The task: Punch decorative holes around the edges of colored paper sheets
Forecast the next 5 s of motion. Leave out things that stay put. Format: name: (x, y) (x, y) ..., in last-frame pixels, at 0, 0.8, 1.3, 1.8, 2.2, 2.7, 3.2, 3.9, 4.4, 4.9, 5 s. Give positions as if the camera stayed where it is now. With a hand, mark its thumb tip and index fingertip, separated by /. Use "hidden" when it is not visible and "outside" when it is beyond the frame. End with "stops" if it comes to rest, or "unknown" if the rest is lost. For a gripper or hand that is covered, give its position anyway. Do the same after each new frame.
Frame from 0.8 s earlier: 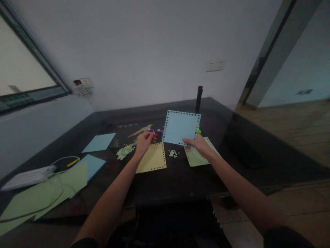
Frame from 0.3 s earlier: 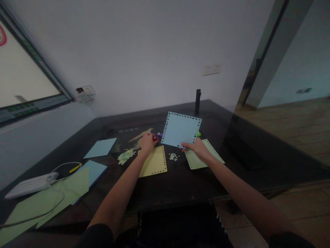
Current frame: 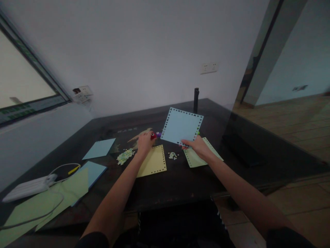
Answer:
light blue paper sheet with punched border: (182, 127) (178, 125) (178, 124) (178, 125) (174, 128) stops
small red craft punch: (153, 136) (166, 147) stops
left hand: (156, 138)/(154, 134) (166, 145)/(165, 142) (170, 148)/(168, 144) (170, 148)/(168, 144) (168, 147)/(167, 145) stops
right hand: (181, 141)/(182, 139) (175, 140)/(177, 136) (175, 141)/(177, 137) (175, 142)/(178, 136) (174, 144)/(176, 139) stops

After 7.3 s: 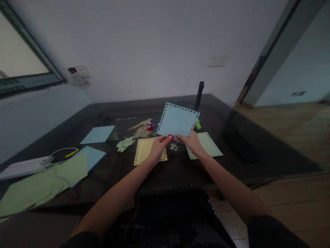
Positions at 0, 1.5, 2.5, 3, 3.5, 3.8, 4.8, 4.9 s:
light blue paper sheet with punched border: (178, 121) (184, 118) (205, 108) (224, 118) (219, 120) (217, 121) (204, 127) (203, 128)
small red craft punch: (171, 137) (170, 143) (170, 136) (178, 127) (183, 128) stops
left hand: (172, 137)/(173, 137) (170, 147)/(176, 138) (174, 138)/(174, 134) (183, 129)/(182, 129) (186, 131)/(184, 130) (184, 129)/(183, 127) (185, 133)/(185, 133) (186, 134)/(185, 133)
right hand: (177, 136)/(178, 132) (180, 132)/(182, 128) (204, 120)/(205, 117) (221, 128)/(221, 125) (218, 130)/(217, 128) (217, 130)/(215, 129) (208, 135)/(207, 134) (210, 134)/(209, 132)

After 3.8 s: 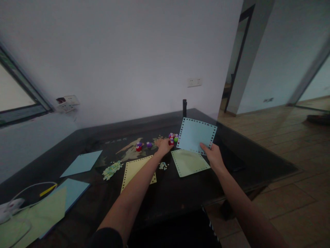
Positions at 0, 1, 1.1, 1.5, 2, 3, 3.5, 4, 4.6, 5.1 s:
light blue paper sheet with punched border: (196, 136) (186, 144) (185, 144) (187, 153) (188, 161) stops
yellow paper sheet with punched border: (138, 172) (138, 172) (138, 172) (138, 172) (138, 172) (138, 172) (138, 172) (138, 172) (137, 174) (134, 166)
left hand: (173, 146)/(172, 143) (172, 151)/(172, 150) (172, 151)/(171, 150) (178, 162)/(178, 162) (179, 167)/(180, 168) (178, 167)/(180, 167) (134, 159)/(136, 157) (136, 167)/(136, 160) (134, 165)/(134, 160) (131, 156)/(131, 154)
right hand: (200, 144)/(199, 142) (193, 150)/(193, 149) (194, 148)/(194, 146) (199, 149)/(199, 146) (199, 154)/(199, 153) (198, 154)/(198, 151) (164, 152)/(163, 152) (151, 161)/(150, 157) (151, 159)/(149, 156) (147, 157)/(149, 158)

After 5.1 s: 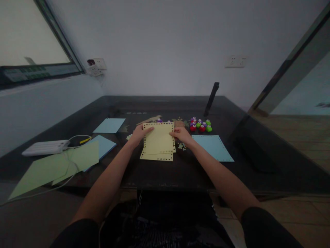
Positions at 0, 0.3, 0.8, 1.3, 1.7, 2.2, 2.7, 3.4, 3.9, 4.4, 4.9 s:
yellow paper sheet with punched border: (159, 138) (163, 132) (164, 130) (138, 113) (138, 112) (140, 113) (141, 112) (173, 118) (177, 119) stops
small red craft punch: (159, 124) (159, 124) (159, 124) (159, 124) (159, 124) (158, 125) (161, 123) (187, 138) stops
left hand: (154, 129)/(154, 128) (158, 136)/(160, 130) (160, 138)/(161, 132) (146, 122)/(146, 120) (146, 123)/(147, 121) (149, 124)/(148, 122) (149, 124)/(148, 121) (178, 133)/(178, 130) (179, 137)/(178, 130) (179, 136)/(177, 127) (180, 137)/(180, 131)
right hand: (169, 134)/(170, 135) (173, 128)/(173, 128) (175, 123)/(175, 126) (171, 121)/(171, 121) (160, 124)/(161, 123) (159, 128)/(158, 124) (160, 128)/(162, 124) (186, 140)/(185, 137) (186, 140)/(185, 136) stops

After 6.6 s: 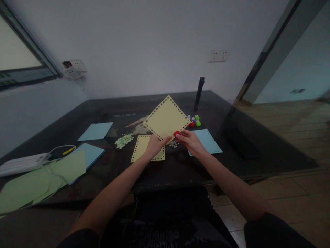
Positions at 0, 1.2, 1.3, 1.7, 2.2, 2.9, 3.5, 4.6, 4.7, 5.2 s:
yellow paper sheet with punched border: (167, 118) (168, 119) (168, 119) (168, 120) (169, 120) (169, 121) (169, 121) (161, 117) stops
left hand: (171, 137)/(170, 130) (171, 138)/(171, 130) (171, 138)/(170, 130) (171, 138)/(170, 129) (172, 138)/(171, 129) (172, 139)/(171, 131) (170, 137)/(170, 130) (165, 133)/(163, 125) stops
right hand: (176, 136)/(176, 133) (176, 136)/(176, 134) (176, 136)/(176, 134) (176, 136)/(176, 135) (176, 136)/(176, 134) (176, 136)/(176, 135) (176, 136)/(176, 135) (181, 129)/(175, 134) (181, 129)/(176, 134) (178, 131)/(176, 134)

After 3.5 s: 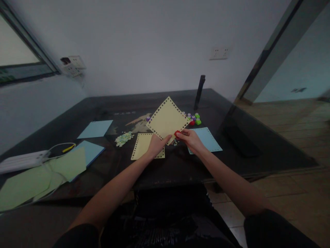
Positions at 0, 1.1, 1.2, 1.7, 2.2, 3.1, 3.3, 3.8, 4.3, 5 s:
yellow paper sheet with punched border: (169, 119) (161, 115) (160, 115) (161, 115) (160, 118) (170, 126) (171, 127) (174, 126) (179, 126) (198, 130)
small red craft punch: (177, 134) (179, 132) (179, 132) (178, 132) (178, 132) (204, 117) (202, 118) hidden hidden hidden
left hand: (170, 135)/(170, 128) (165, 131)/(163, 122) (164, 131)/(163, 123) (165, 131)/(163, 124) (164, 131)/(165, 127) (170, 136)/(169, 132) (171, 137)/(170, 132) (172, 138)/(171, 134) (168, 133)/(168, 133) (185, 135)/(185, 134)
right hand: (176, 134)/(176, 133) (182, 127)/(176, 132) (181, 127)/(176, 132) (178, 129)/(176, 132) (178, 132)/(176, 128) (202, 114)/(202, 115) (200, 114)/(200, 116) (197, 111)/(196, 112) (189, 119)/(190, 119) (206, 121)/(206, 120)

